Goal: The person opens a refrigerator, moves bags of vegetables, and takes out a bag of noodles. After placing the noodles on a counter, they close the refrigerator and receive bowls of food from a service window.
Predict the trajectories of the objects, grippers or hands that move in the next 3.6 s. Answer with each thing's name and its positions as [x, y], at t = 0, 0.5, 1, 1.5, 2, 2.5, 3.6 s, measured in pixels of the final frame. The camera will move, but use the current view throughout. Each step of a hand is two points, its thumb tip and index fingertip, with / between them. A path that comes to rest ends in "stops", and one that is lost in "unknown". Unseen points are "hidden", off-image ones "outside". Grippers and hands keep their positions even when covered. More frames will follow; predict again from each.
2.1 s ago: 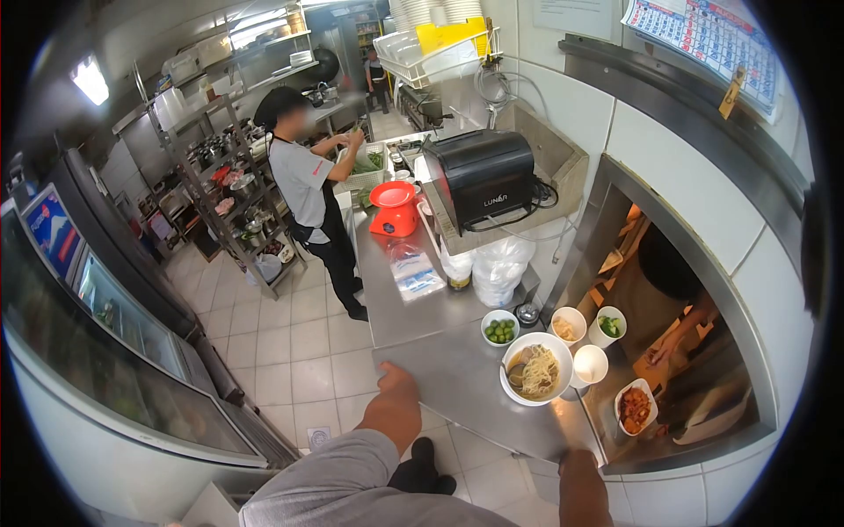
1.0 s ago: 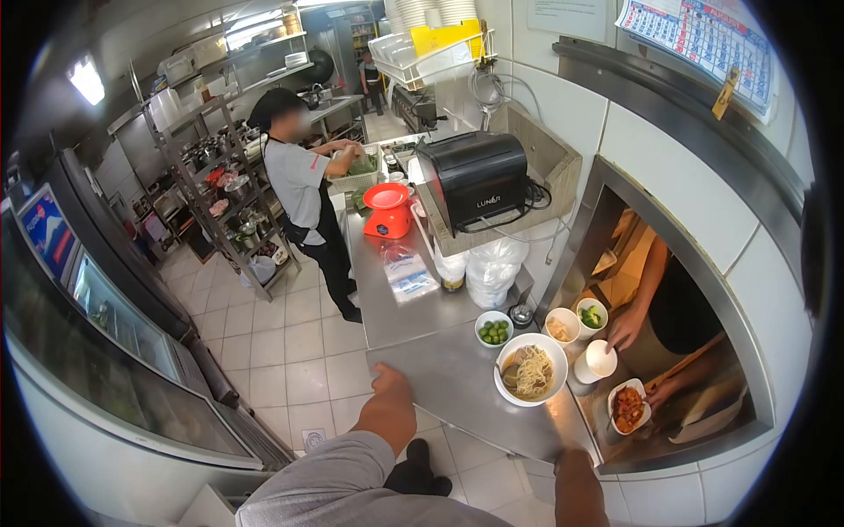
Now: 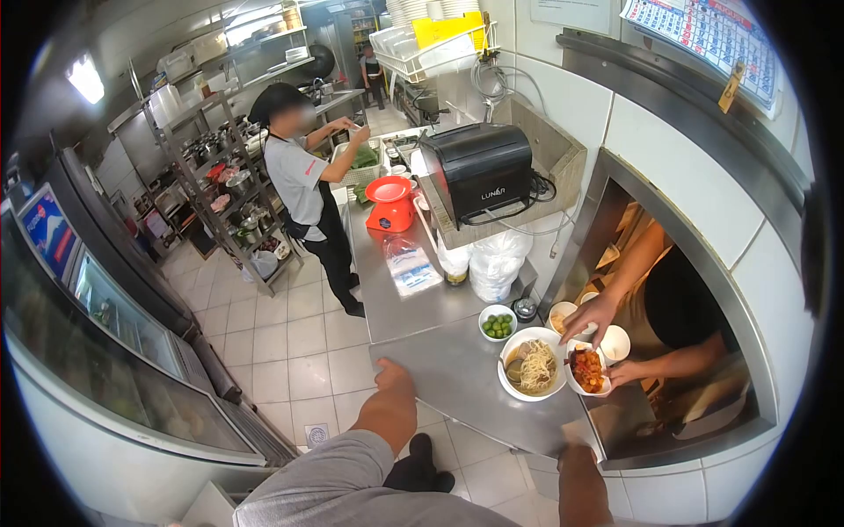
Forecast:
right hand: [563, 465]/[567, 462] [563, 463]/[567, 459] [563, 461]/[568, 457] [562, 457]/[568, 454] [560, 449]/[566, 446] [560, 447]/[567, 445] [568, 451]/[576, 457]

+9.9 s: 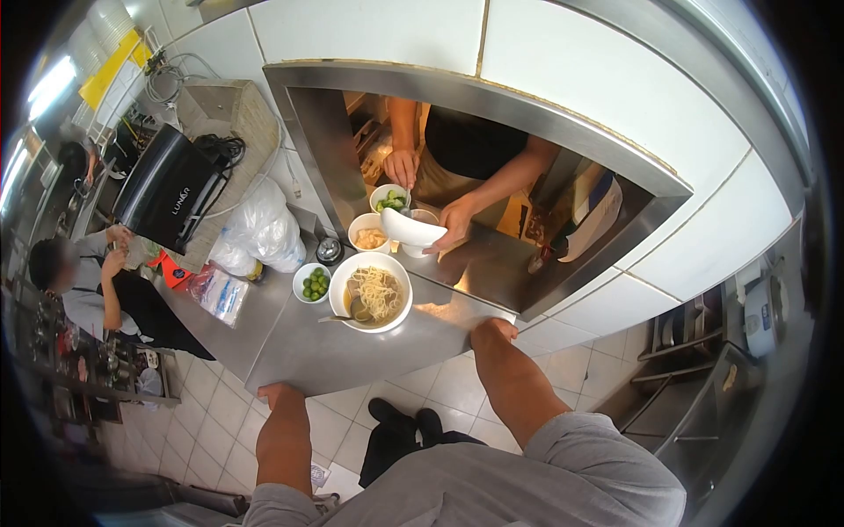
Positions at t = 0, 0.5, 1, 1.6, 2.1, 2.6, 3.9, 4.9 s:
right hand: [509, 339]/[499, 340] [508, 337]/[499, 338] [504, 337]/[501, 342] [483, 327]/[491, 335] [478, 333]/[490, 328] [485, 334]/[492, 342] [484, 343]/[487, 338] [492, 347]/[495, 345]

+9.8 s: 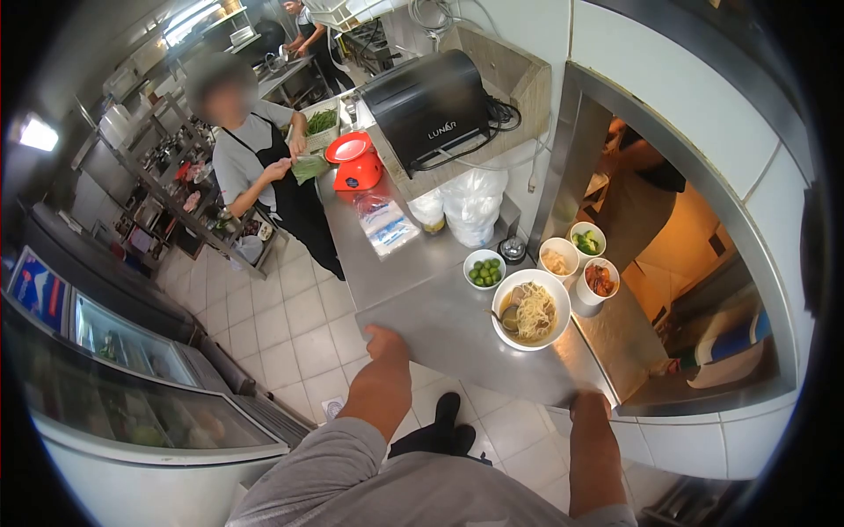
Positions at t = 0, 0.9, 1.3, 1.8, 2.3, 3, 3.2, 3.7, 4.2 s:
right hand: [578, 417]/[580, 415] [578, 403]/[585, 402] [586, 399]/[587, 406] [590, 402]/[589, 413] [591, 404]/[588, 417] [580, 398]/[586, 409] [579, 399]/[591, 410] [577, 404]/[583, 402] [575, 408]/[581, 404]

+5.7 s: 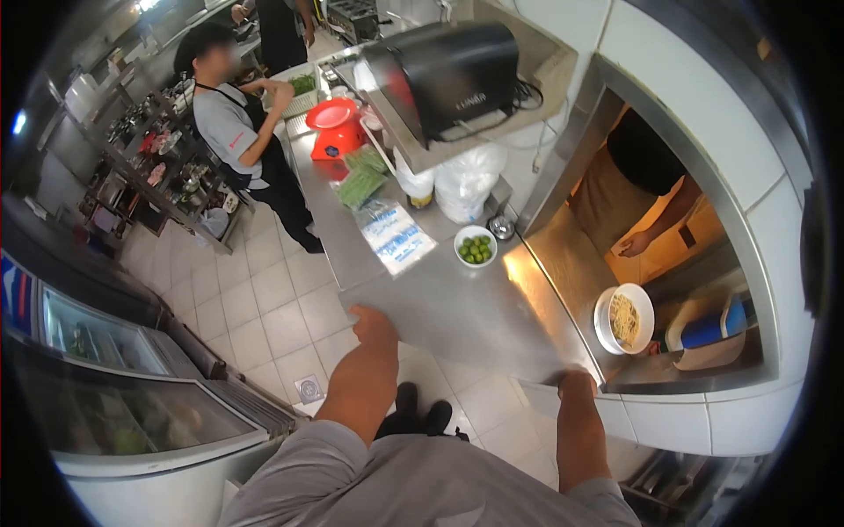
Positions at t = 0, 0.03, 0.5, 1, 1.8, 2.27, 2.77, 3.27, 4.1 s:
right hand: [563, 394]/[566, 388] [562, 394]/[566, 388] [567, 390]/[573, 386] [559, 382]/[581, 379] [585, 381]/[586, 383] [565, 387]/[574, 387] [577, 384]/[581, 388] [585, 383]/[582, 386] [568, 378]/[581, 381]

